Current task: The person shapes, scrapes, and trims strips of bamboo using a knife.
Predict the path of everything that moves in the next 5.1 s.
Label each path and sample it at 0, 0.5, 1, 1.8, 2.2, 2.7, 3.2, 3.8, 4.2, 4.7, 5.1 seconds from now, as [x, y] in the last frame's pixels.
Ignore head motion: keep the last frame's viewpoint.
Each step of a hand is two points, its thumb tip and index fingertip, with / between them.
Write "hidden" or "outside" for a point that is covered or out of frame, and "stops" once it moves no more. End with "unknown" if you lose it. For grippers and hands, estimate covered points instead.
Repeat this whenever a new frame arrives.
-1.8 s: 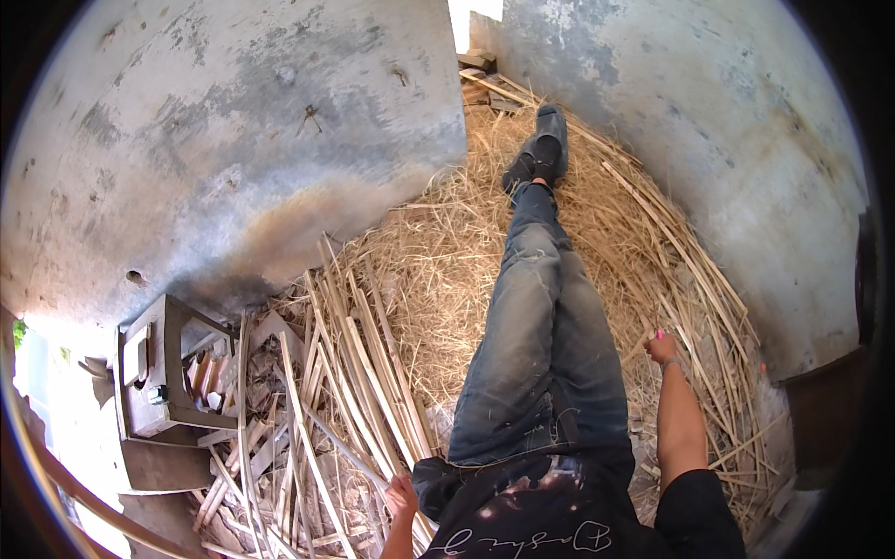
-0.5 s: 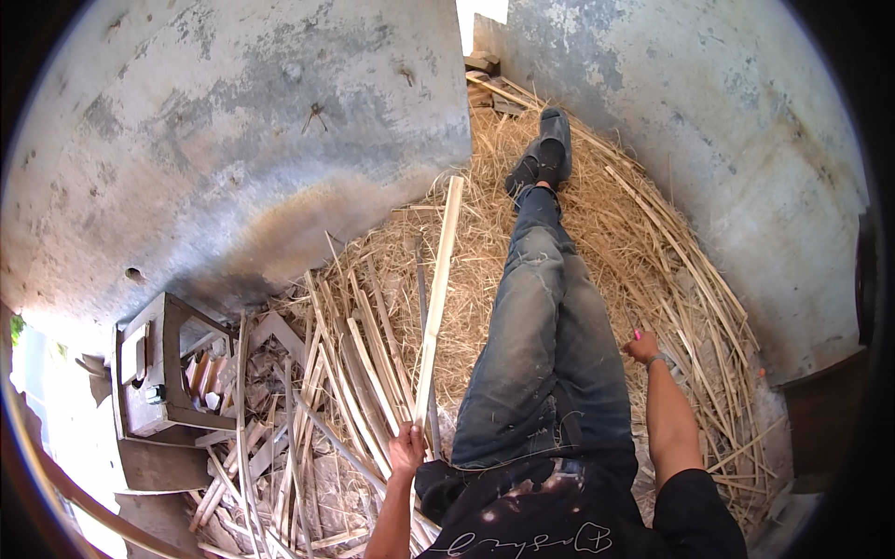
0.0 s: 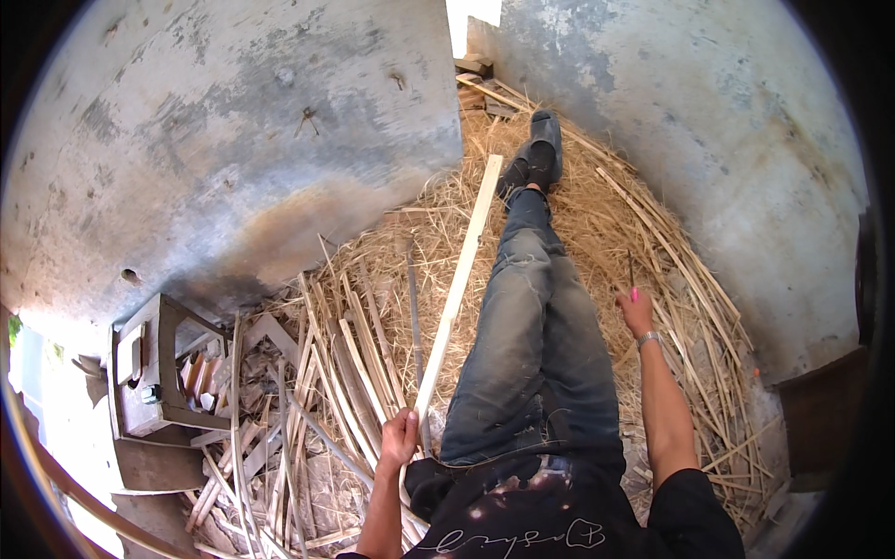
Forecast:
flat pale bamboo strip: [438, 352] [515, 308] [519, 269] [469, 205] [519, 216] [501, 153] [532, 182] [526, 182] [521, 189] [530, 190] [516, 203]
knife with pink handle: [633, 286] [598, 193] [568, 192] [497, 216] [610, 34] [552, 95] [546, 198] [546, 170] [546, 174] [603, 117] [537, 207]
left hand: [415, 411]/[416, 425] [463, 382]/[462, 396] [515, 311]/[501, 281] [483, 228]/[483, 263] [509, 254]/[513, 255] [492, 160]/[500, 183] [534, 192]/[538, 210] [531, 182]/[538, 190] [528, 194]/[535, 202] [530, 208]/[538, 216] [523, 217]/[527, 219]
right hand: [619, 296]/[627, 304] [572, 206]/[570, 210] [542, 215]/[542, 226] [495, 225]/[530, 214] [595, 33]/[611, 67] [555, 95]/[572, 127] [541, 199]/[569, 206] [540, 179]/[566, 181] [544, 172]/[565, 174] [601, 116]/[617, 145] [531, 213]/[559, 216]

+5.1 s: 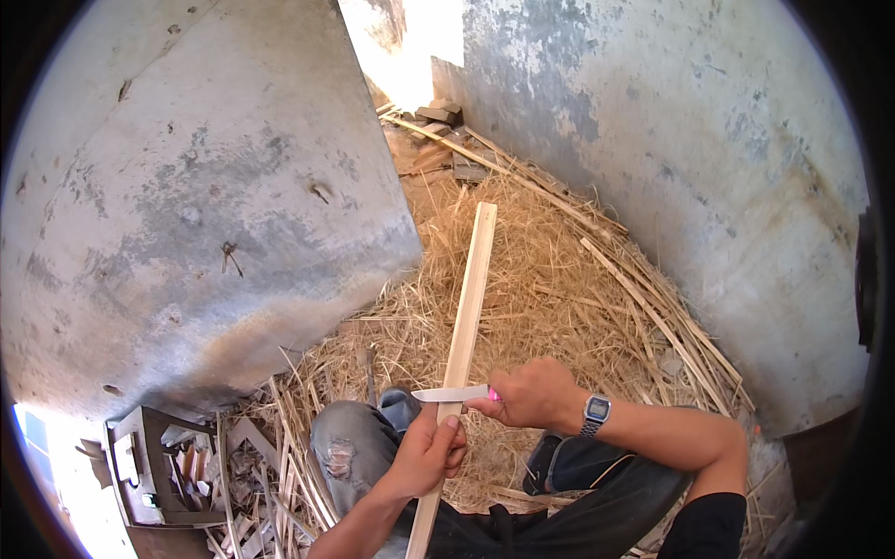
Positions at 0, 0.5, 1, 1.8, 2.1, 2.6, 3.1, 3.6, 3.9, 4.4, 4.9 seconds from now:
flat pale bamboo strip: [452, 394] [445, 390] [506, 431] [455, 402] [453, 407] [465, 403] [509, 428] [491, 399] [456, 391] [444, 404] [445, 399]
knife with pink handle: [480, 393] [483, 358] [617, 209] [507, 354] [487, 381] [519, 283] [657, 205] [568, 252] [517, 304] [505, 289] [485, 352]
left hand: [458, 418]/[466, 410] [449, 413]/[455, 415] [489, 460]/[495, 461] [457, 431]/[465, 413] [456, 437]/[461, 409] [468, 439]/[477, 411] [493, 474]/[517, 463] [482, 435]/[494, 416] [463, 377]/[479, 369] [457, 390]/[467, 392] [457, 388]/[465, 389]
right hand: [469, 408]/[509, 396] [473, 379]/[512, 364] [604, 214]/[616, 239] [496, 364]/[533, 367] [475, 394]/[516, 386] [507, 293]/[543, 295] [651, 194]/[651, 221] [536, 271]/[542, 274] [511, 311]/[539, 324] [503, 291]/[533, 304] [479, 350]/[516, 356]

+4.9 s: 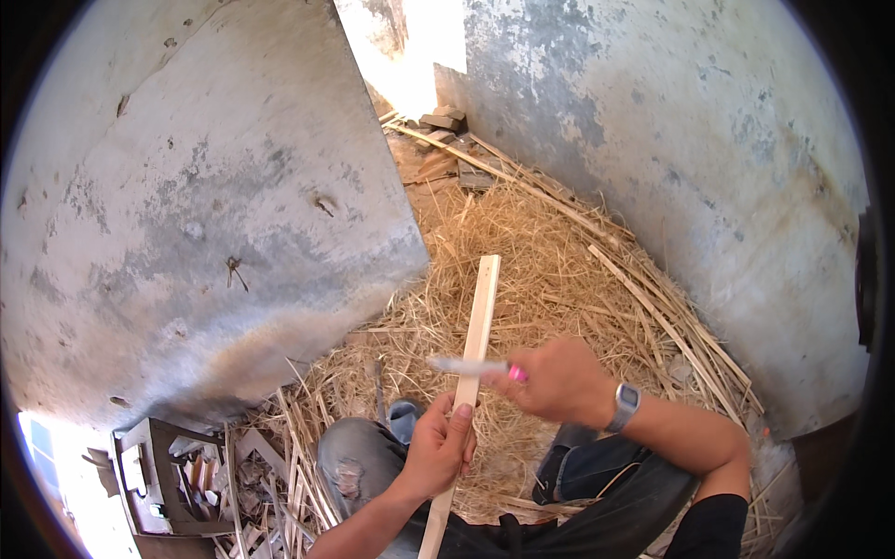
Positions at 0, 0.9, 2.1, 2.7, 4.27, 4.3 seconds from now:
flat pale bamboo strip: [459, 416] [454, 422] [443, 420] [436, 425] [467, 436] [466, 433]
knife with pink handle: [499, 369] [488, 373] [514, 360] [506, 363] [550, 282] [537, 299]
left hand: [470, 406]/[479, 405] [468, 404]/[475, 406] [453, 405]/[462, 400] [443, 410]/[461, 414] [469, 431]/[490, 440] [465, 428]/[487, 439]
right hand: [493, 368]/[530, 371] [487, 358]/[525, 353] [510, 369]/[536, 371] [493, 375]/[532, 369] [539, 287]/[566, 308] [526, 305]/[555, 320]

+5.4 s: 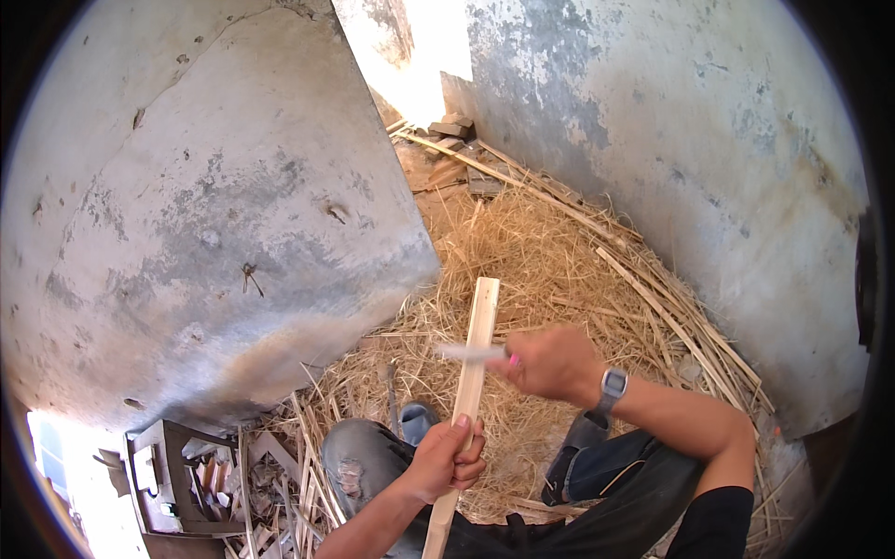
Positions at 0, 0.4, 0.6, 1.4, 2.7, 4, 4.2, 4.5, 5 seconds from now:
flat pale bamboo strip: [461, 428] [454, 435] [455, 434] [455, 429] [483, 439] [510, 402] [501, 414] [491, 421] [492, 413]
knife with pink handle: [498, 355] [505, 325] [495, 356] [533, 293] [565, 281] [539, 380] [573, 314] [604, 262] [592, 277]
left hand: [460, 414]/[479, 433] [457, 417]/[475, 436] [457, 417]/[474, 437] [454, 415]/[471, 441] [472, 425]/[483, 455] [488, 452]/[493, 422] [477, 458]/[484, 429] [465, 464]/[477, 437] [476, 466]/[478, 429]
right hand: [491, 359]/[528, 356] [495, 343]/[531, 341] [491, 351]/[526, 349] [524, 297]/[553, 308] [563, 293]/[551, 317] [533, 385]/[552, 378] [563, 327]/[577, 329] [600, 268]/[611, 286] [598, 271]/[605, 294]

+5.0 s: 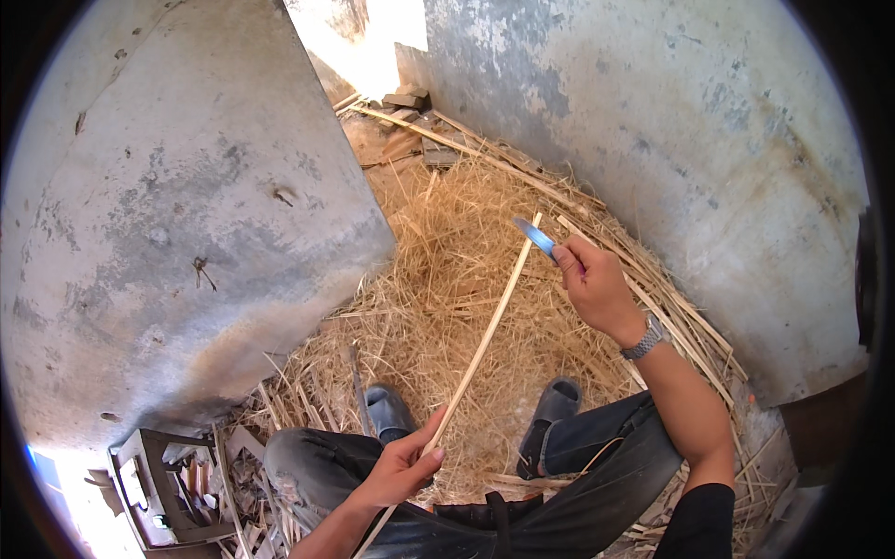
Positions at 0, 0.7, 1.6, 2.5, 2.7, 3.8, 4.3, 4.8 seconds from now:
flat pale bamboo strip: [457, 395] [469, 375] [450, 363] [451, 350] [449, 347] [468, 358] [433, 351] [459, 371]
knife with pink handle: [555, 252] [548, 248] [481, 365] [477, 373] [476, 359] [498, 361] [489, 360] [487, 317]
left hand: [446, 452]/[444, 412] [465, 457]/[451, 393] [454, 445]/[431, 381] [459, 439]/[433, 372] [454, 429]/[436, 373] [461, 423]/[449, 383] [434, 412]/[425, 374] [458, 429]/[454, 385]
right hand: [561, 246]/[569, 268] [554, 247]/[563, 272] [482, 368]/[503, 381] [476, 375]/[493, 396] [477, 364]/[493, 393] [494, 361]/[497, 355] [477, 380]/[480, 371] [490, 310]/[495, 325]

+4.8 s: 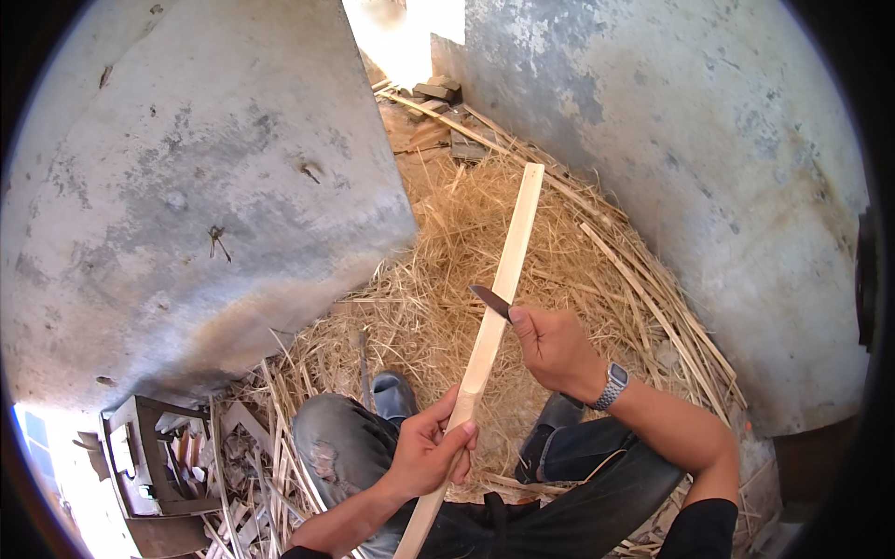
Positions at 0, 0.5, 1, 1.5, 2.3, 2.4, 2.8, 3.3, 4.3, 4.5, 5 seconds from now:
flat pale bamboo strip: [478, 368] [472, 365] [459, 361] [482, 350] [468, 339] [479, 342] [486, 348] [482, 349] [488, 342] [493, 347] [452, 330]
knife with pink handle: [513, 316] [503, 327] [487, 367] [524, 315] [497, 373] [521, 307] [524, 294] [514, 302] [540, 293] [524, 327] [508, 330]
left hand: [473, 427]/[471, 382] [462, 423]/[463, 379] [451, 413]/[458, 375] [475, 424]/[463, 376] [456, 408]/[462, 382] [465, 419]/[473, 389] [475, 418]/[477, 380] [464, 415]/[472, 380] [472, 420]/[464, 376] [475, 424]/[467, 381] [442, 405]/[439, 363]
right hand: [518, 309]/[519, 324] [505, 325]/[509, 347] [488, 361]/[505, 393] [501, 331]/[511, 335] [483, 383]/[500, 375] [510, 319]/[525, 325] [528, 287]/[533, 307] [518, 296]/[529, 324] [523, 307]/[534, 311] [528, 325]/[539, 323] [497, 351]/[511, 348]

